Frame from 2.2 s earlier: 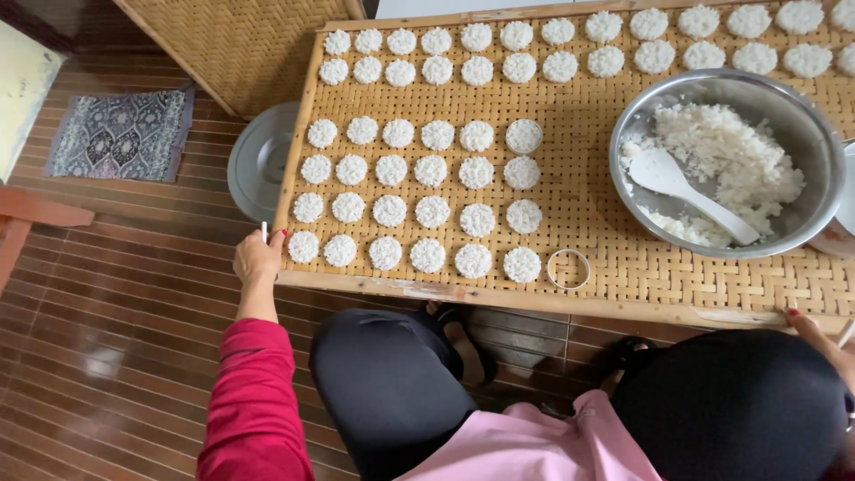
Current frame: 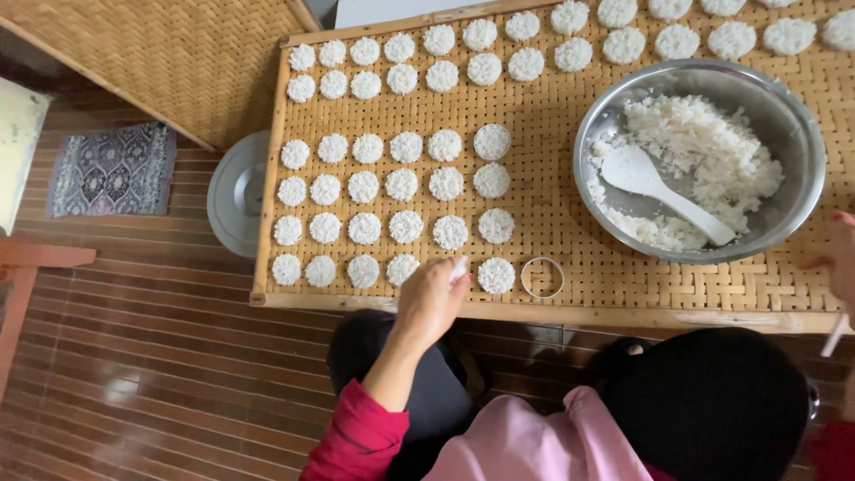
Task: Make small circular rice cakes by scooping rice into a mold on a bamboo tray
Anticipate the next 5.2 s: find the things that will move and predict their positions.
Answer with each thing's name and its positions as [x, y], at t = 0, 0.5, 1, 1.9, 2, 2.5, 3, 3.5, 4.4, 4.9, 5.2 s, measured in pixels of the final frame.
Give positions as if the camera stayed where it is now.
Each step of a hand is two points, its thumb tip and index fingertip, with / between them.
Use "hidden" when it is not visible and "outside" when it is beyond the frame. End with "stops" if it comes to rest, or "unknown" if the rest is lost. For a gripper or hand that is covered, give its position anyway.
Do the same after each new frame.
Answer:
white plastic rice paddle: [655, 187] [655, 187] [655, 187] [653, 224] [634, 195] [625, 156] [650, 191] [624, 197] [674, 230] [609, 259] [570, 266]
white chopstick: [458, 271] [482, 336] [475, 327] [559, 266] [559, 266] [563, 284] [559, 274] [558, 274] [550, 275] [452, 262] [468, 260]
white chopstick: [836, 333] [787, 313] [799, 289] [838, 212] [794, 204] [779, 136] [774, 229] [741, 207] [735, 246] [670, 285] [649, 319]
steel bowl of rice: [699, 160] [713, 157] [698, 163] [693, 157] [689, 154] [687, 163] [689, 168] [686, 168] [686, 181] stops
small ring mold: [542, 278] [520, 277] [514, 277] [506, 266] stops
left hand: [465, 276]/[460, 266] [512, 303]/[511, 288] [503, 300]/[506, 281] [588, 217]/[590, 214] [592, 217]/[598, 211] [604, 237]/[613, 230] [594, 231]/[576, 188] [600, 231]/[584, 189] [572, 217]/[583, 210] [447, 243]/[458, 234] [464, 250]/[475, 239]
right hand: [813, 236]/[812, 244] [792, 225]/[781, 227] [750, 224]/[761, 221] [707, 219]/[683, 210] [680, 202]/[674, 192] [662, 148]/[663, 142] [687, 202]/[692, 231] [660, 208]/[648, 192] [716, 261]/[718, 276] [648, 297]/[643, 277] [598, 300]/[596, 274]

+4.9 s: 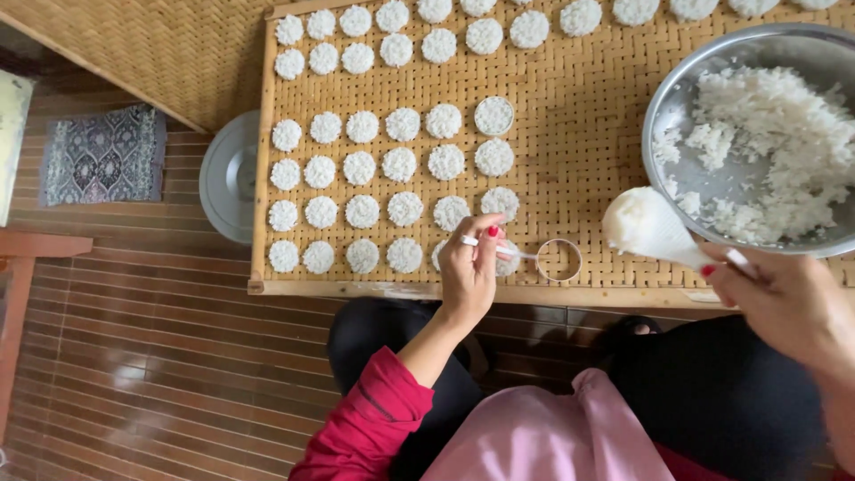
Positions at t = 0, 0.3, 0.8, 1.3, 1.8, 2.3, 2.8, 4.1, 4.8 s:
white plastic rice paddle: [664, 235] [620, 244] [593, 249] [665, 244] [739, 190] [752, 189] stops
white chopstick: [500, 249] [518, 245] [520, 250] [523, 254] [516, 259] [512, 266] [520, 267] [570, 239] [566, 240]
white chopstick: [741, 263] [719, 301] [703, 313] [772, 334] [784, 192] [616, 277] [656, 277] [644, 260] [638, 264]
left hand: [494, 228]/[505, 216] [514, 234]/[524, 221] [527, 242]/[531, 231] [533, 247]/[535, 235] [521, 257]/[524, 245] [516, 258]/[518, 251] [533, 262]/[532, 253] [589, 233]/[590, 224] [585, 234]/[586, 225]
right hand: [716, 277]/[707, 254] [658, 281]/[654, 253] [629, 294]/[619, 255] [701, 284]/[710, 254] [796, 205]/[794, 190] [632, 276]/[624, 273] [667, 274]/[659, 268] [658, 264]/[647, 260] [649, 267]/[641, 263]

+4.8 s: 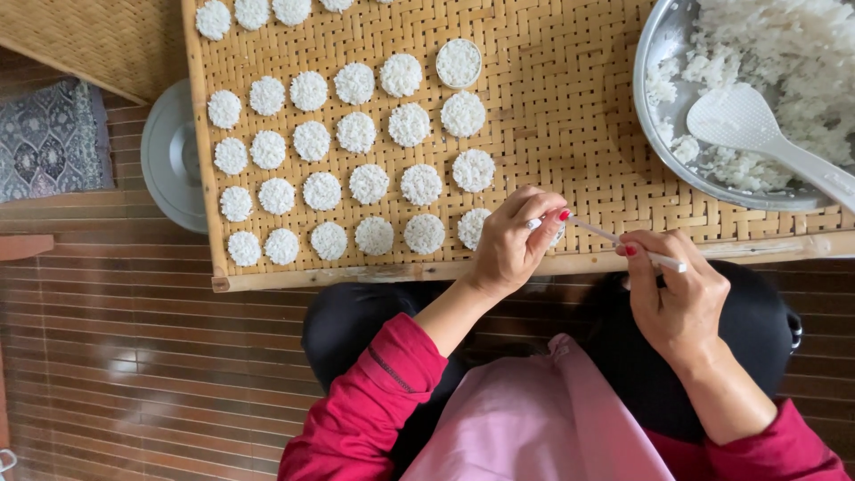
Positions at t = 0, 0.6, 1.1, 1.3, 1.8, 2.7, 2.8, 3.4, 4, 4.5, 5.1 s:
white chopstick: [542, 220] [539, 217] [524, 228] [530, 213] [529, 209] [528, 205] [527, 206] [519, 224] [478, 266] [473, 248] [495, 214]
white chopstick: [624, 242] [613, 242] [613, 251] [623, 238] [621, 237] [626, 223] [626, 222] [623, 242] [649, 249] [623, 242] [642, 224]
left hand: [563, 212]/[564, 202] [554, 205]/[555, 198] [539, 220]/[541, 206] [539, 203]/[544, 197] [538, 199]/[542, 191] [539, 196]/[543, 190] [537, 194]/[541, 191] [527, 213]/[529, 208] [484, 256]/[485, 251] [481, 239]/[484, 233] [505, 206]/[505, 198]
right hand: [637, 245]/[628, 242] [621, 247]/[615, 237] [626, 257]/[615, 253] [636, 243]/[628, 236] [631, 240]/[624, 234] [643, 220]/[637, 214] [643, 219]/[635, 216] [636, 239]/[626, 236] [669, 234]/[657, 240] [645, 228]/[634, 230] [676, 207]/[666, 224]

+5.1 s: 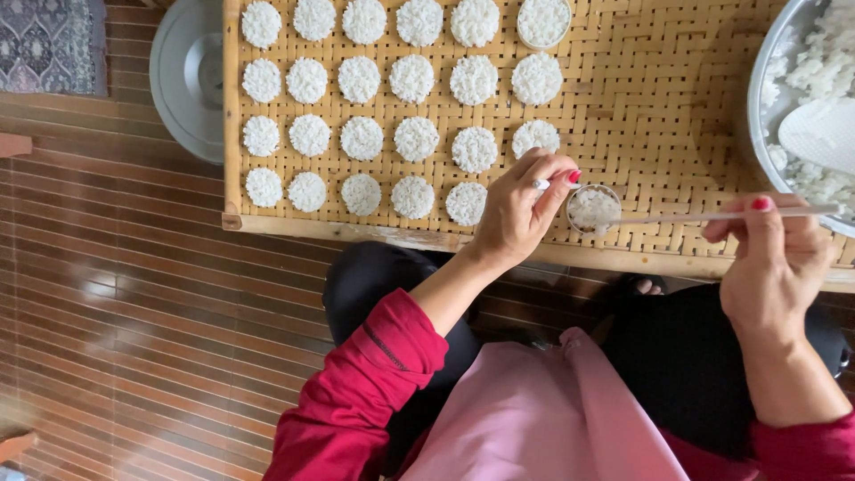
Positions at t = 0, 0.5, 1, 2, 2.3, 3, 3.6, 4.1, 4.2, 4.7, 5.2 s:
white chopstick: [558, 184] [555, 186] [553, 185] [550, 81] [531, 84] [545, 101] [546, 111] [545, 114] stops
white chopstick: [715, 216] [700, 214] [695, 209] [696, 199] [710, 194] [718, 204] [710, 203] [720, 218] [725, 219] [723, 229] [713, 227]
left hand: [573, 177]/[573, 168] [572, 175]/[573, 167] [565, 171]/[567, 169] [478, 66]/[517, 58] [467, 68]/[505, 64] [497, 75]/[529, 78] [505, 83]/[536, 88] [508, 81]/[537, 89] stops
right hand: [759, 202]/[746, 220] [738, 198]/[714, 207] [730, 197]/[713, 203] [728, 193]/[711, 194] [737, 192]/[731, 193] [753, 197]/[738, 201] [742, 199]/[734, 202] [751, 211]/[743, 217] [762, 212]/[753, 219] [767, 219]/[754, 224] [752, 220]/[736, 225]

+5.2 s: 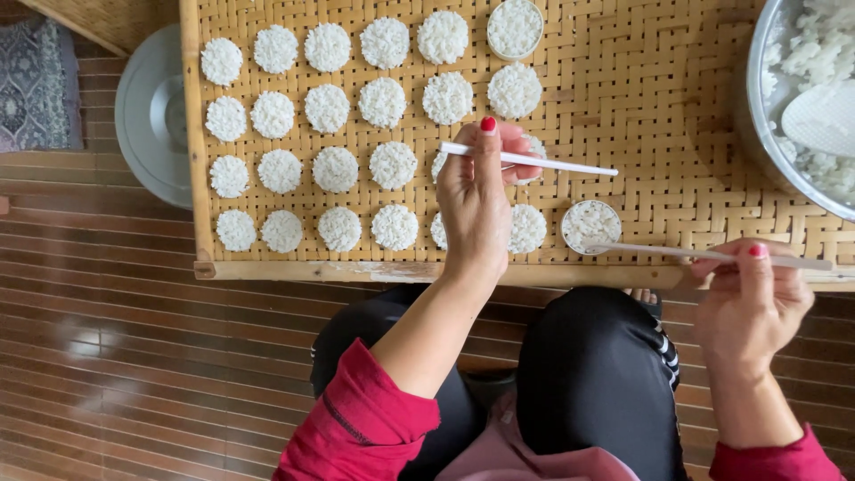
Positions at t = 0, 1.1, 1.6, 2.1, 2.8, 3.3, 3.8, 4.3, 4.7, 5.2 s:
white chopstick: [529, 160] [529, 158] [532, 175] [544, 176] [548, 171] [540, 166] [543, 165] [543, 166] [542, 170] [547, 172]
white chopstick: [711, 255] [733, 243] [715, 201] [689, 173] [694, 223] [685, 241] [682, 249] [708, 244] [715, 237] [729, 234]
left hand: [488, 130]/[519, 135] [489, 129]/[519, 134] [544, 145]/[549, 147] [563, 157]/[564, 155] [575, 162]/[573, 158] [568, 157]/[567, 153] [568, 157]/[570, 153] [572, 159]/[571, 155] [569, 159]/[569, 153] [574, 163]/[574, 159]
right hand: [751, 246]/[734, 252] [774, 237]/[762, 239] [763, 188]/[744, 195] [712, 149]/[696, 161] [720, 212]/[708, 223] [713, 233]/[698, 236] [712, 243]/[698, 249] [749, 237]/[735, 241] [756, 232]/[751, 236] [776, 228]/[768, 237]

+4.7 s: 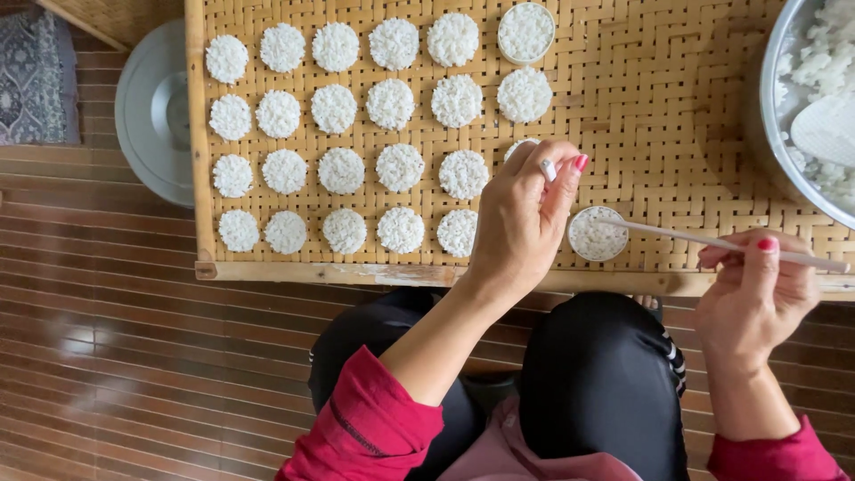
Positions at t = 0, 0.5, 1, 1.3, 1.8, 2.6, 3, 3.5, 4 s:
white chopstick: [721, 243] [735, 240] [733, 248] [714, 253] [739, 247] [706, 260] [692, 254] [686, 256] [715, 251]
right hand: [763, 239]/[758, 243] [783, 235]/[775, 243] [776, 245]/[763, 253] [755, 251]/[743, 255] [786, 245]/[770, 253] [740, 258]/[733, 260] [725, 253]/[716, 254] [719, 256]/[711, 254] [749, 249]/[736, 250]

